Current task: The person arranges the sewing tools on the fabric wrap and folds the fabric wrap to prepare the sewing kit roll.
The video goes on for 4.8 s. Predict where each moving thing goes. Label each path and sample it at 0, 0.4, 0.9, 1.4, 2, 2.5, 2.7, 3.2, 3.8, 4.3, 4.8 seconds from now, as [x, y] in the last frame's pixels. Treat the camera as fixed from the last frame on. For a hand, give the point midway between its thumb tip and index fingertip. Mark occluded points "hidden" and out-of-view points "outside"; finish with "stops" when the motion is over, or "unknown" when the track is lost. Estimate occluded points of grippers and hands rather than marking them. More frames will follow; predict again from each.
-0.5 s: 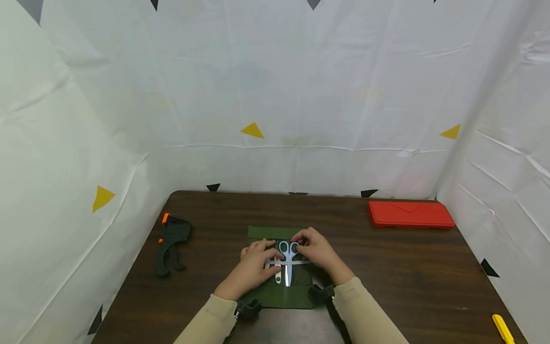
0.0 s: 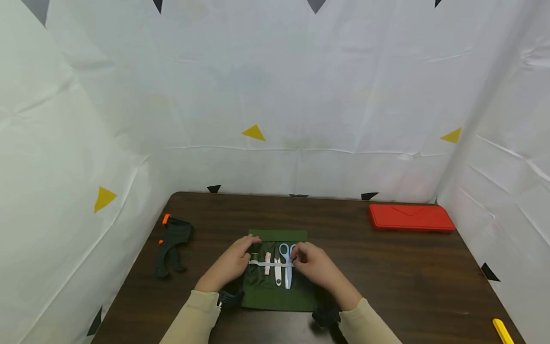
green fabric sewing kit wrap: [278, 271] [279, 271] [293, 273] [302, 274] [305, 281] [304, 272] [301, 266] [301, 261] [301, 256] [300, 253] [300, 252]
light blue scissors: [288, 263] [290, 263] [300, 259] [303, 258] [302, 266] [300, 257] [298, 251] [297, 250] [297, 250] [296, 248] [292, 246]
left hand: [258, 242] [255, 247] [264, 264] [279, 286] [287, 298] [285, 286] [282, 281] [278, 276] [280, 263] [280, 251] [279, 242]
right hand: [294, 257] [299, 279] [321, 272] [330, 262] [327, 288] [325, 293] [324, 286] [328, 279] [326, 266] [324, 252] [324, 247]

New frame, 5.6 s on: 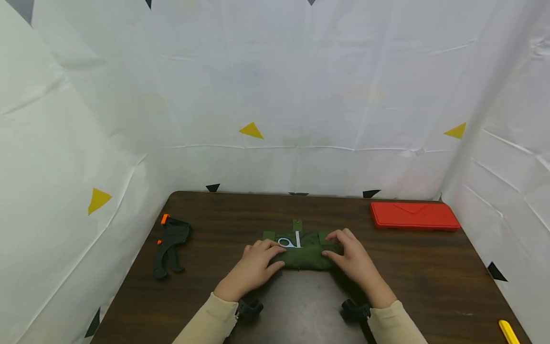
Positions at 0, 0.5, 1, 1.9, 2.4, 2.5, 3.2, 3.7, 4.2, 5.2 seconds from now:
left hand: [287, 254] [279, 255] [277, 245] [290, 256] [290, 256] [290, 256] [285, 253] stops
right hand: [324, 244] [327, 246] [322, 244] [318, 245] [316, 251] [316, 250] [315, 248] [318, 247] [305, 233] [295, 228]

